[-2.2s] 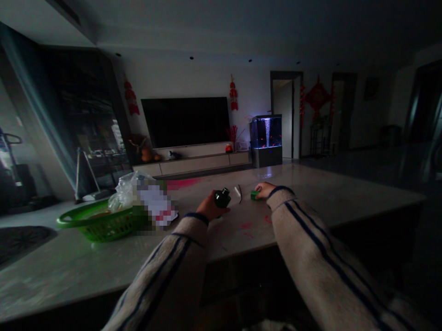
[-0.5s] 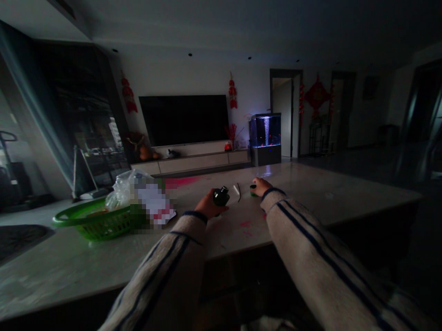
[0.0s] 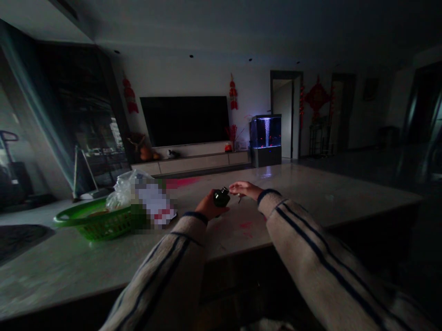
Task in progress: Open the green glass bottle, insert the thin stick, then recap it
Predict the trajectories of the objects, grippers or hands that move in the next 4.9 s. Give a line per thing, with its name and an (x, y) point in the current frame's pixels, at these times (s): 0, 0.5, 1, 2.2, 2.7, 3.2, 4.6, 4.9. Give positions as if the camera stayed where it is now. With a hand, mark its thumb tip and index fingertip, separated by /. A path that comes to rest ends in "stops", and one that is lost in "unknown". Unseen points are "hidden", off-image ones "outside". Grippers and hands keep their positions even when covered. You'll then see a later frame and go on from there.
thin black stick: (240, 198) hidden hidden hidden hidden (254, 190) (234, 176) (236, 179)
left hand: (228, 210)/(221, 194) (227, 210)/(221, 195) (230, 207)/(222, 191) (223, 203)/(220, 198) (222, 205)/(220, 198) (222, 204)/(220, 198) (222, 195)/(218, 189) (222, 190)/(219, 191)
right hand: (230, 191)/(229, 189) (222, 203)/(224, 196) (223, 195)/(225, 191) (241, 199)/(236, 199) (239, 196)/(238, 199) (239, 194)/(238, 196) (256, 170)/(256, 171) (252, 172)/(253, 172)

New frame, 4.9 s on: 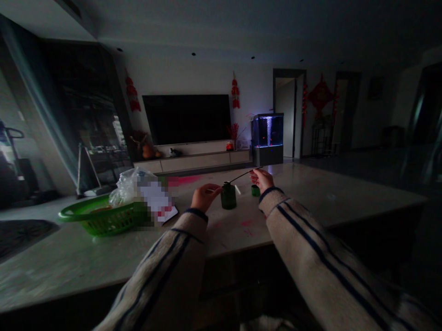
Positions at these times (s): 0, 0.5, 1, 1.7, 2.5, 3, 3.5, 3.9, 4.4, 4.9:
thin black stick: (237, 177) (237, 178) (226, 185) (227, 185) (241, 172) (239, 171) (235, 176) (235, 171) stops
left hand: (223, 188)/(220, 189) (220, 190)/(218, 191) (219, 189)/(217, 190) (220, 188)/(218, 188) (223, 201)/(221, 190) stops
right hand: (253, 170)/(254, 171) (254, 170)/(256, 170) (232, 185)/(232, 185) (236, 187)/(232, 187) (260, 163)/(261, 165) (250, 165)/(250, 166) (239, 174)/(238, 175) (236, 177)/(235, 176) (239, 192)/(236, 190) (240, 199)/(237, 196)

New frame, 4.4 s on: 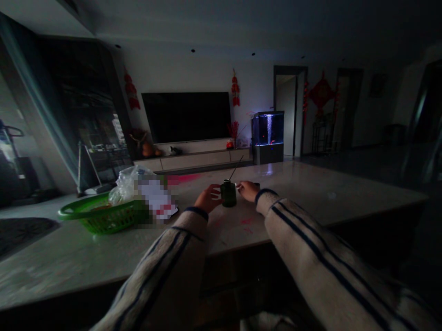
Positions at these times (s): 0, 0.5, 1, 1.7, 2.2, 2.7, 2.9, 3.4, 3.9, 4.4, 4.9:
short white wick stick: (238, 188) (237, 190) (237, 189) (237, 185) (237, 185) (237, 184) (236, 180) (230, 172) (230, 172) (228, 176) (227, 179)
right hand: (239, 190)/(236, 188) (240, 197)/(237, 194) (236, 196)/(235, 193) (239, 185)/(237, 184) (238, 180)/(234, 178) (239, 172)/(238, 170) (238, 169)/(238, 168) (239, 165)/(240, 166) (237, 167)/(237, 166) (231, 173)/(228, 170) (227, 179)/(224, 179)

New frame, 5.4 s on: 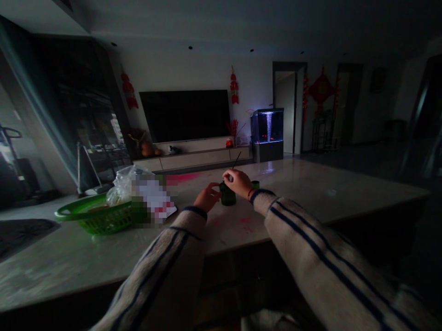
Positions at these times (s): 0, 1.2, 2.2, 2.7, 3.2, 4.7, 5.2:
green glass bottle: (227, 193) (227, 193) (227, 193) (227, 192) (228, 192) (224, 184) (223, 182)
thin black stick: (235, 164) (235, 164) (235, 164) (231, 166) (228, 167) (220, 162) (221, 162)
left hand: (222, 194)/(221, 187) (222, 194)/(221, 187) (215, 199)/(221, 186) (217, 193)/(219, 189) (219, 206)/(217, 201) (218, 209)/(215, 205) (219, 208)/(215, 205)
right hand: (226, 179)/(223, 179) (226, 179)/(222, 180) (231, 194)/(233, 182) (226, 203)/(228, 188) (225, 203)/(228, 192) (222, 193)/(223, 186) (219, 191)/(224, 181)

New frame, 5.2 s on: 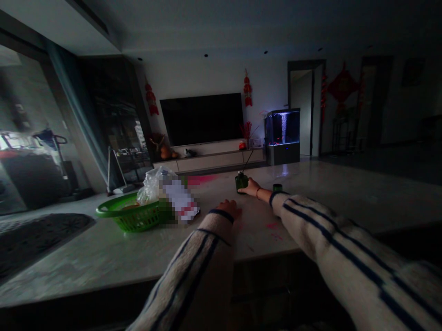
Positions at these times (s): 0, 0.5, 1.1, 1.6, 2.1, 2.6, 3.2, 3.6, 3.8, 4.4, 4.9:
thin black stick: (247, 161) (248, 162) (244, 162) (241, 162) (237, 165) (235, 164) stops
left hand: (240, 210)/(235, 207) (241, 210)/(234, 207) (241, 210)/(234, 207) (241, 210)/(235, 207) (240, 210)/(234, 207) (240, 210)/(235, 206) (241, 210)/(235, 207) (242, 210)/(235, 207) (241, 211)/(235, 206) (237, 195)/(235, 198) (221, 201)/(230, 180)
right hand: (238, 192)/(243, 182) (240, 194)/(243, 186) (242, 197)/(244, 189) (241, 197)/(244, 186) (242, 197)/(242, 186) (242, 198)/(243, 186) (242, 194)/(246, 187) (240, 193)/(246, 186) (238, 191)/(247, 186) (254, 193)/(258, 197) (269, 187)/(254, 176)

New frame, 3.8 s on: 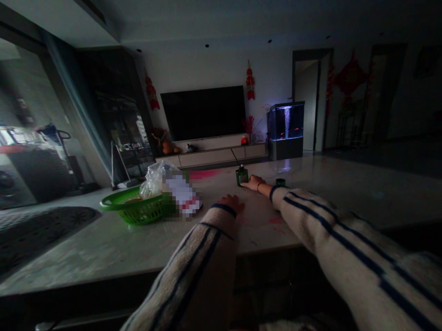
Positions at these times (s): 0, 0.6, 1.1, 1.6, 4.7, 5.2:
left hand: (244, 205)/(237, 200) (239, 190)/(237, 192) (224, 195)/(233, 175) (234, 191)/(230, 195) (242, 195)/(239, 200) (242, 195)/(239, 201)
right hand: (241, 186)/(250, 181) (257, 187)/(261, 192) (273, 181)/(257, 171) (245, 169)/(248, 171) (239, 168)/(240, 166) (241, 162)/(240, 160)

